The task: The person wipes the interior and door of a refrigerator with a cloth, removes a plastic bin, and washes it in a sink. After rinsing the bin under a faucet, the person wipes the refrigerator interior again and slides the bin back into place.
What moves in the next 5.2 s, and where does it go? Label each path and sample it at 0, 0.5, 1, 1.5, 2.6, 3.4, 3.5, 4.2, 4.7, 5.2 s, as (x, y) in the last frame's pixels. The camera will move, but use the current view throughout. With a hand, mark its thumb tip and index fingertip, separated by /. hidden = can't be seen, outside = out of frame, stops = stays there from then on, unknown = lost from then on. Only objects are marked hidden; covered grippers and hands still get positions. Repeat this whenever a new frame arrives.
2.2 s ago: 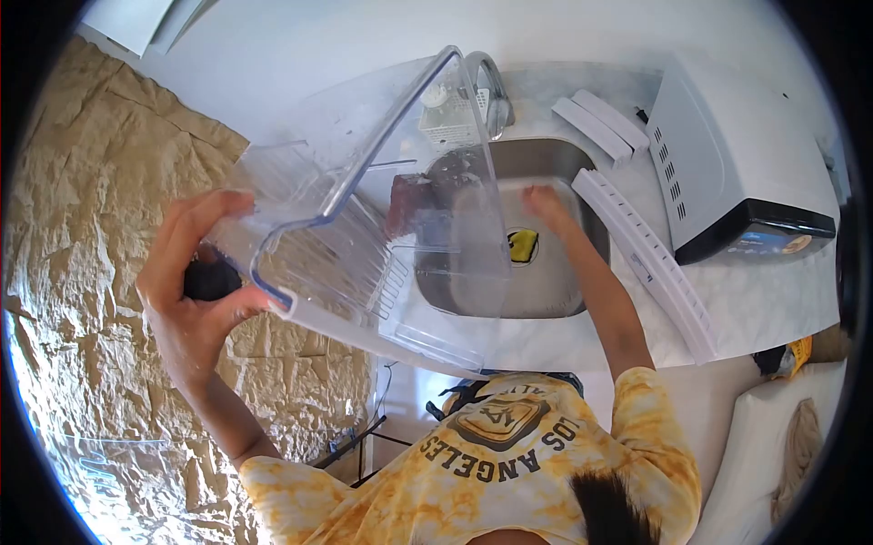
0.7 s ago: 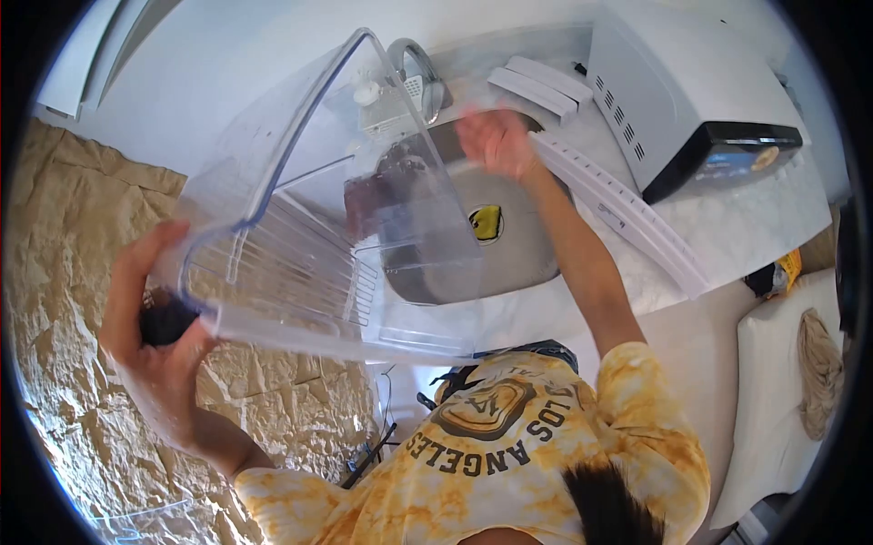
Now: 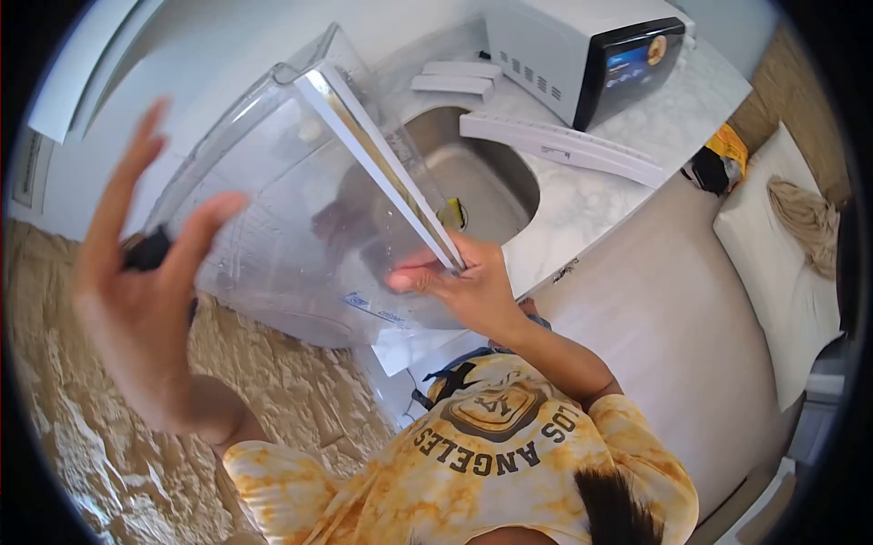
clear plastic bin: (314, 211) (384, 163) (435, 142) (789, 263) (806, 433) hidden hidden (815, 366) (813, 357) (814, 347)
dark cloth: (147, 252) (298, 366) (373, 403) hidden hidden hidden hidden (816, 367) (812, 350) (815, 351)
left hand: (204, 200)/(163, 121) (395, 303)/(372, 243) (352, 385)/(366, 367) (482, 213)/(474, 217) unknown
right hand: (398, 288)/(404, 262) (439, 152)/(444, 161) (500, 151)/(493, 154) (799, 368)/(795, 351) unknown

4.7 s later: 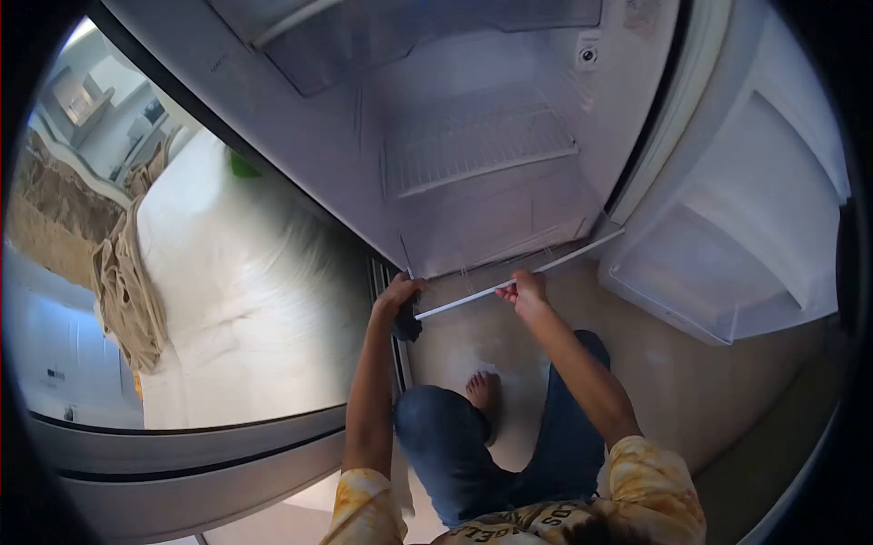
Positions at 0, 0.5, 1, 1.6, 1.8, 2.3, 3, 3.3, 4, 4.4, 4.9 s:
clear plastic bin: (502, 245) (493, 209) (495, 207) (491, 200) stops
dark cloth: (406, 323) (403, 323) (442, 258) (440, 229) (463, 240) (532, 270) (459, 247) (442, 258) (487, 170) (575, 157) (494, 230)
left hand: (421, 286)/(419, 285) (404, 267)/(404, 272) (417, 221)/(425, 226) (419, 201)/(423, 208) (437, 213)/(446, 217) (507, 271)/(500, 277) (412, 301)/(410, 316) (442, 304)/(439, 303) (471, 237)/(461, 222) (427, 214)/(410, 184) (416, 214)/(408, 180)
right hand: (510, 270)/(510, 274) (486, 209)/(482, 213) (486, 210)/(499, 221) (514, 201)/(521, 192) (490, 240)/(485, 235) (576, 262)/(574, 249) (433, 254)/(454, 228) (432, 282)/(421, 255) (481, 192)/(462, 167) (568, 178)/(550, 149) (506, 222)/(514, 222)

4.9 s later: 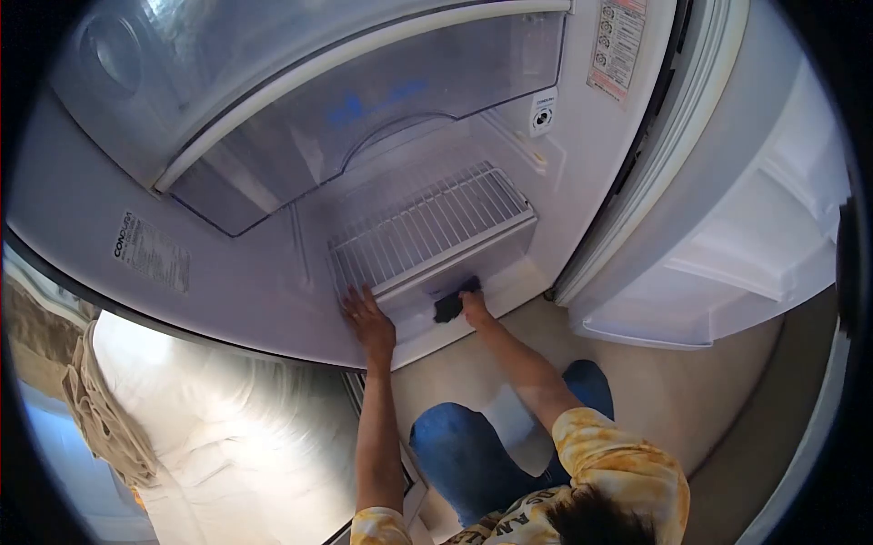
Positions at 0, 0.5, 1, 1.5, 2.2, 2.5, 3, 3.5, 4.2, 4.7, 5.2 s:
dark cloth: (456, 301) (573, 154) (491, 297) (522, 363) (480, 367) (431, 396) (430, 431) (422, 412) (457, 378) (501, 352) (598, 356)
right hand: (466, 292)/(474, 287) (562, 195)/(555, 151) (473, 315)/(475, 296) (543, 387)/(553, 365) (433, 355)/(436, 341) (393, 399)/(397, 377) (411, 418)/(417, 413) (421, 434)/(405, 416) (446, 403)/(440, 390) (484, 377)/(483, 358) (575, 359)/(585, 339)

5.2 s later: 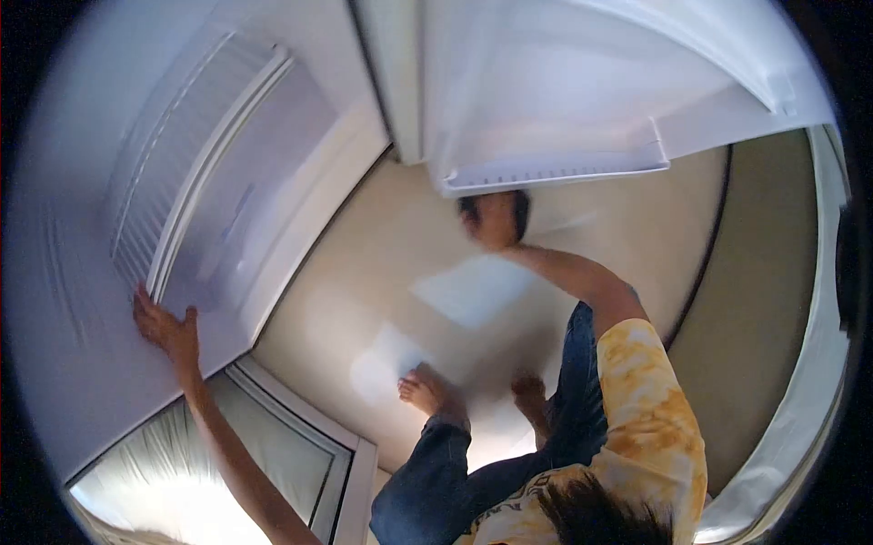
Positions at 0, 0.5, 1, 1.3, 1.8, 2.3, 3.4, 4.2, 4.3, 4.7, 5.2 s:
dark cloth: (499, 214) (639, 243) (635, 165) (544, 170) (569, 172) (510, 169) (602, 171) (606, 248) (603, 217) (395, 198) (558, 255)
left hand: (182, 307)/(140, 283) (191, 309)/(153, 285) (477, 231)/(496, 179) (492, 237)/(499, 177) (489, 251)/(495, 184) (482, 244)/(490, 184) (457, 248)/(467, 192) (444, 222)/(469, 170) (447, 224)/(471, 173) (464, 219)/(488, 170) (472, 236)/(495, 170)
right hand: (467, 228)/(470, 196) (616, 238)/(631, 229) (634, 162)/(635, 148) (577, 147)/(577, 139) (571, 161)/(578, 144) (503, 183)/(511, 168) (583, 153)/(586, 152) (623, 214)/(609, 214) (620, 199)/(611, 192) (434, 186)/(419, 187) (527, 269)/(529, 240)

